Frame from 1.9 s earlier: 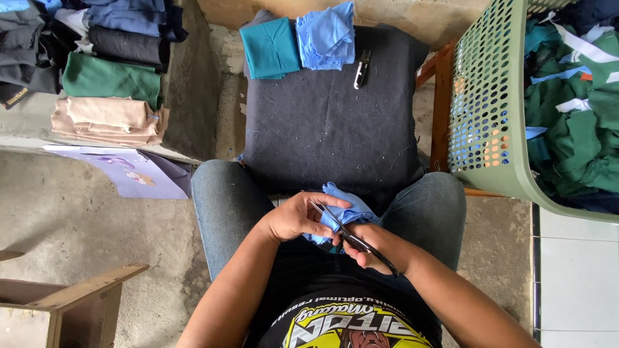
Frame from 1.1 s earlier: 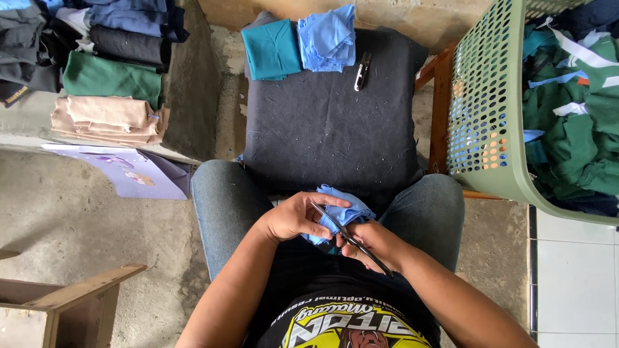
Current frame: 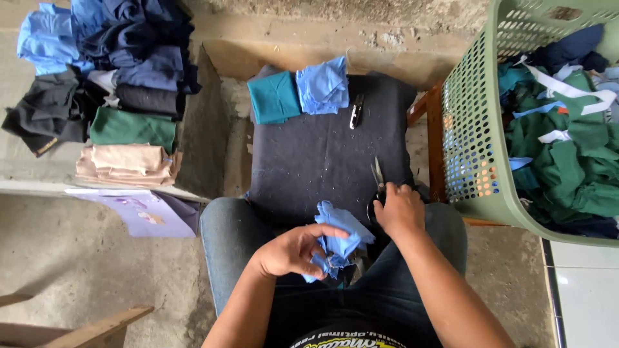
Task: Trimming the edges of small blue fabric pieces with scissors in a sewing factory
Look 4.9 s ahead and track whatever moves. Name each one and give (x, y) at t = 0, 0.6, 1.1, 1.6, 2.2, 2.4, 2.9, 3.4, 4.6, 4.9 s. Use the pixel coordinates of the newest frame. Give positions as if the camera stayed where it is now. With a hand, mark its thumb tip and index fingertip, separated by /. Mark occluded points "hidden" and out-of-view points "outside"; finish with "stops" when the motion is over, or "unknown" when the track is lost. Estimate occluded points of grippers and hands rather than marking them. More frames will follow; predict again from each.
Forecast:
wedge-shaped blue fabric piece: (344, 228) (341, 229) (337, 223) (318, 199) (284, 133) (284, 135) (276, 115) (290, 135) stops
long blue fabric piece: (324, 265) (293, 264) (273, 229) (260, 204) (260, 204) (260, 204) (285, 210) (300, 202) (337, 216) (339, 209)
left hand: (324, 279)/(347, 236) (299, 277)/(332, 252) (311, 232)/(312, 230) (289, 196)/(289, 201) (262, 150)/(247, 141) (256, 148)/(238, 148) (264, 129)/(265, 139) (248, 141)/(260, 131) (307, 216)/(305, 200) (303, 209)/(307, 203)
right hand: (375, 204)/(392, 189) (362, 224)/(358, 194) (358, 225)/(370, 183) (340, 198)/(342, 159) (310, 135)/(318, 118) (304, 139)/(318, 128) (270, 213)/(284, 212) (306, 195)/(314, 217) (361, 206)/(384, 160) (368, 195)/(398, 160)

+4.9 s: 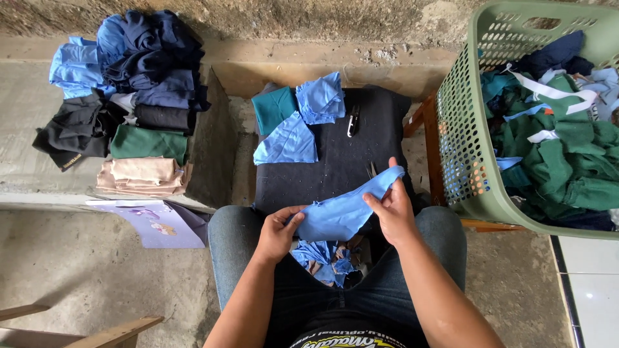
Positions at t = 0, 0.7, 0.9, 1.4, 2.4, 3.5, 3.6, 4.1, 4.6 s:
long blue fabric piece: (340, 213) (330, 218) (325, 236) (319, 238) (315, 243) (318, 244) (316, 245) (321, 255) (325, 245)
left hand: (304, 211)/(308, 206) (298, 208)/(298, 208) (322, 230)/(321, 223) (303, 231)/(311, 226) (294, 249)/(299, 243) (310, 243)/(307, 239) (310, 239)/(313, 230) (314, 236)/(317, 229) (317, 222)/(320, 228)
right hand: (367, 197)/(395, 162) (356, 221)/(363, 213) (338, 248)/(357, 217) (326, 236)/(333, 230) (319, 248)/(321, 238) (320, 246)/(324, 239) (322, 244)/(326, 240) (323, 248)/(331, 248) (323, 230)/(326, 232)

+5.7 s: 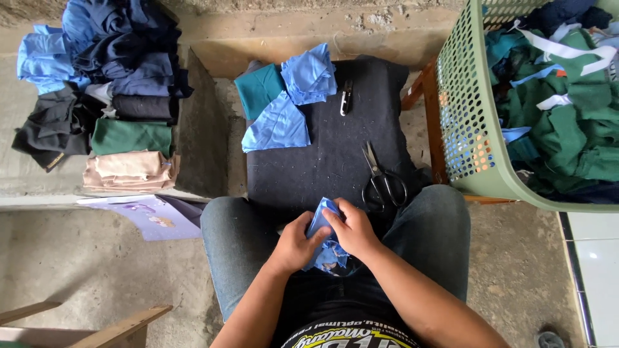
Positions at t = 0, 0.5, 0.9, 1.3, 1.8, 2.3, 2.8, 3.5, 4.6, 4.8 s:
black-handled scissors: (376, 173) (374, 170) (376, 176) (351, 214) (334, 225) stops
long blue fabric piece: (322, 224) (315, 233) (309, 224) (302, 221) stops
left hand: (332, 229)/(321, 228) (327, 222)/(318, 231) (312, 210)/(307, 216) (311, 217)/(301, 212) (317, 220)/(304, 214) (321, 222)/(309, 214) (319, 221)/(308, 215) (310, 213)/(303, 215) stops
right hand: (323, 211)/(327, 213) (363, 183)/(373, 177) (373, 196)/(390, 174) (344, 256)/(345, 205) (326, 259)/(334, 212) (324, 246)/(329, 216) (322, 251)/(335, 224) (320, 248)/(332, 226) (319, 251)/(330, 222) (312, 256)/(329, 220)

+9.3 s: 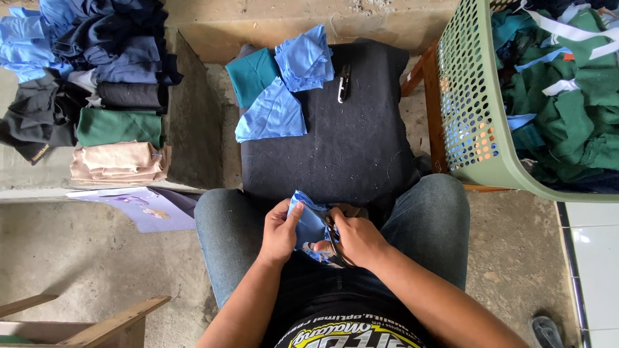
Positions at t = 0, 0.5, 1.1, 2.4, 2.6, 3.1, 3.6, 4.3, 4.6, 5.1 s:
black-handled scissors: (329, 223) (330, 225) (331, 226) (328, 224) (329, 224) (342, 209) (344, 213) (351, 217) (343, 222) (333, 227)
long blue fabric piece: (308, 218) (308, 219) (311, 220) (314, 231) (314, 232) (313, 229) (305, 222) (302, 221) (297, 219) (296, 219)
left hand: (299, 203)/(304, 211) (299, 204)/(305, 211) (305, 206)/(310, 213) (319, 216)/(319, 224) (314, 217)/(315, 225) (311, 213)/(314, 215) (307, 221)/(302, 209) (313, 224)/(305, 216) (303, 221)/(297, 213) (300, 219)/(293, 209)
right hand: (316, 245)/(328, 219) (314, 250)/(329, 221) (314, 248)/(330, 225) (313, 255)/(330, 225) (315, 247)/(330, 226) (313, 237)/(331, 211) (324, 228)/(333, 210) (322, 230)/(334, 210) (328, 259)/(334, 210) (318, 267)/(323, 217)

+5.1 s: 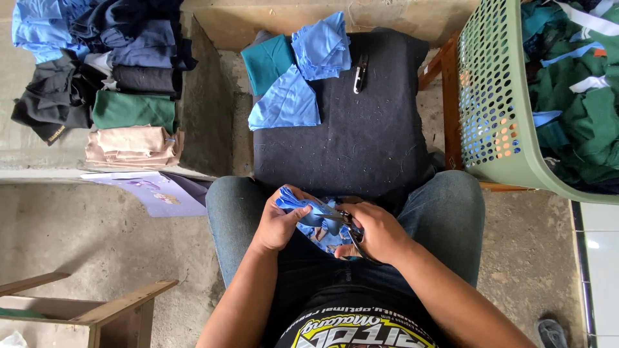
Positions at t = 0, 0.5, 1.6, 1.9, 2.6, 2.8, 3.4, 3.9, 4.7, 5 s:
black-handled scissors: (345, 218) (342, 220) (341, 217) (338, 217) (343, 220) (345, 215) (353, 200) (357, 194) (345, 216) (341, 218)
long blue fabric piece: (308, 209) (305, 209) (306, 207) (306, 208) (305, 207) (308, 208) (317, 221) (324, 214) (315, 210) (315, 211)
left hand: (312, 209)/(305, 199) (308, 210)/(302, 199) (308, 206)/(302, 195) (310, 209)/(305, 199) (305, 201)/(299, 193) (311, 207)/(304, 200) (328, 210)/(323, 210) (327, 203)/(326, 201) (315, 196)/(314, 194) (318, 202)/(317, 198)
right hand: (329, 258)/(335, 208) (323, 252)/(331, 207) (328, 231)/(339, 210) (322, 243)/(337, 210) (329, 229)/(340, 209) (323, 241)/(343, 208) (331, 219)/(337, 192) (336, 212)/(339, 191) (323, 250)/(338, 201) (317, 247)/(334, 205)

